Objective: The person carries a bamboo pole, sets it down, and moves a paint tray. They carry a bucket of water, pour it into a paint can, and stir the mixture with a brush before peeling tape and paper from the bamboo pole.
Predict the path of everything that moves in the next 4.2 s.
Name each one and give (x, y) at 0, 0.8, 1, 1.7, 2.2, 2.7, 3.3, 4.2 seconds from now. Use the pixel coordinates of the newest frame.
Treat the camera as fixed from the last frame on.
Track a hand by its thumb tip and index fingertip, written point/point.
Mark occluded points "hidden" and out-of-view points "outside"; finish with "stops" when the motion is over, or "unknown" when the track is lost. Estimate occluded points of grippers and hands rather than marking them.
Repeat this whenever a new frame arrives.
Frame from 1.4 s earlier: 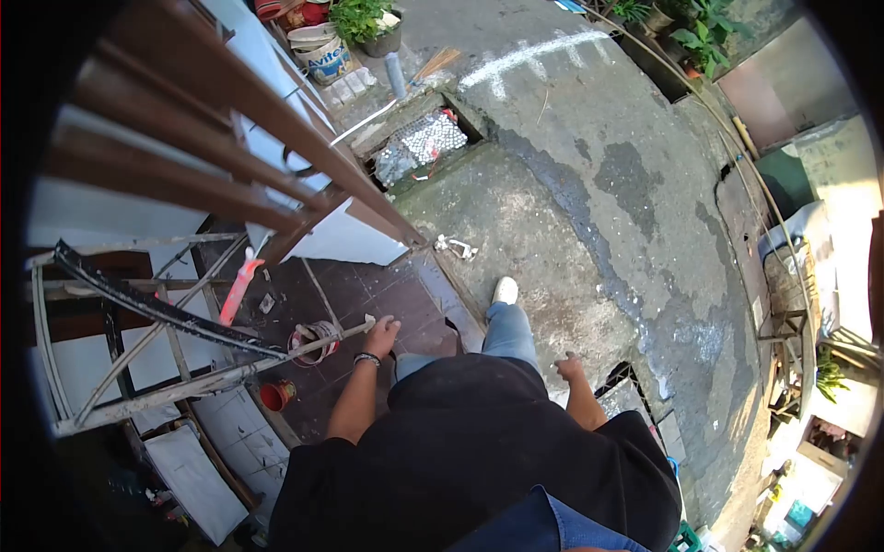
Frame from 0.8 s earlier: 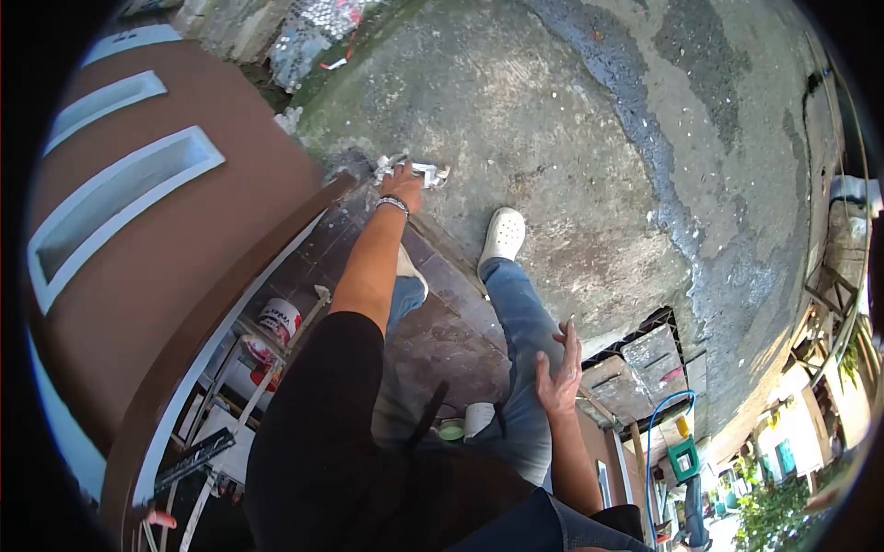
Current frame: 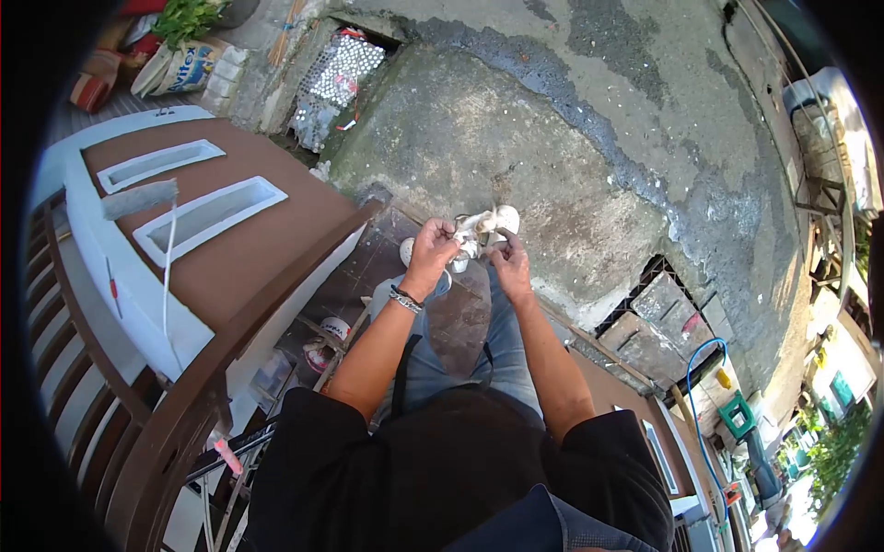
crumpled bundle of white tape: (474, 232) (783, 206) (807, 73) hidden hidden hidden hidden hidden
left hand: (457, 246)/(453, 235) (681, 130)/(690, 108) outside unknown
right hand: (489, 250)/(497, 230) (730, 258)/(746, 212) (771, 165)/(790, 134) unknown

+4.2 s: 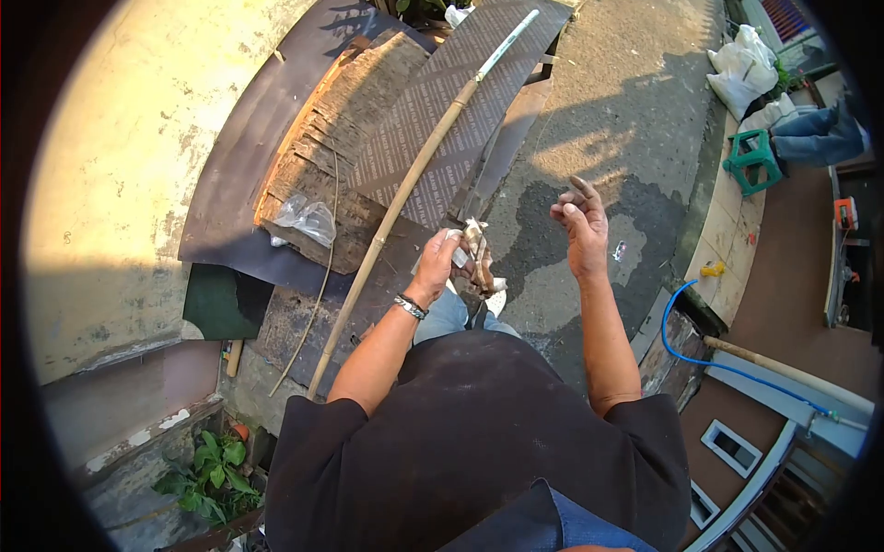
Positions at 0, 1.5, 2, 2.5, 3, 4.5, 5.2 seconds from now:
crumpled bundle of white tape: (477, 257) (527, 100) (515, 58) (507, 43) (531, 42) (425, 151) (413, 89)
short strip of white tape: hidden hidden hidden hidden hidden (559, 52) (485, 92)
left hand: (457, 235)/(468, 240) (522, 88)/(505, 85) (489, 69)/(479, 75) (522, 38)/(514, 45) (531, 43)/(518, 43) (415, 126)/(419, 131) (454, 81)/(447, 78)
right hand: (565, 210)/(568, 185) (547, 96)/(543, 87) (544, 39)/(546, 36) (525, 25)/(525, 28) (537, 20)/(537, 20) (564, 53)/(557, 43) (491, 93)/(484, 88)

